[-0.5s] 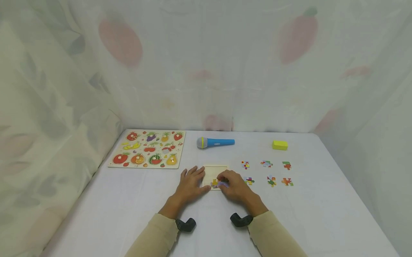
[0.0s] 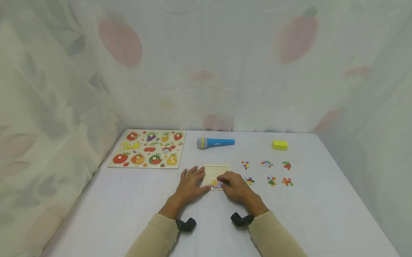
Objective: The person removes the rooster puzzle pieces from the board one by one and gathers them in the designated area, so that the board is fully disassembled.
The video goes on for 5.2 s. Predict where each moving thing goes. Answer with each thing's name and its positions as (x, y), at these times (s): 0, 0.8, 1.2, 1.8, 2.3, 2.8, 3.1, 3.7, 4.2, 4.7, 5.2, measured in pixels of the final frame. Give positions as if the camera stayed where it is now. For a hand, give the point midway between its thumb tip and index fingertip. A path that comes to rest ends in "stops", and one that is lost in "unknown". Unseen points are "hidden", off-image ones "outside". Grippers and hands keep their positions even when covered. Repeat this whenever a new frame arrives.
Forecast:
yellow and purple puzzle piece: (217, 183) (223, 179) (234, 179) (254, 185) (271, 192) (278, 199) stops
right hand: (215, 183) (224, 179) (233, 179) (255, 186) (272, 192) (279, 198) (279, 199) (280, 196) (273, 187) (256, 178) (233, 174)

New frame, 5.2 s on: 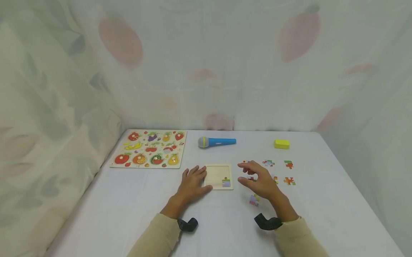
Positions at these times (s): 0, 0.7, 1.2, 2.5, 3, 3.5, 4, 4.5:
green and purple puzzle piece: (226, 182) (226, 182) (225, 182) (224, 182) (225, 181) (235, 182) (253, 184) (272, 185)
right hand: (235, 174) (223, 177) (222, 182) (222, 184) (224, 181) (234, 181) (253, 184) (272, 185)

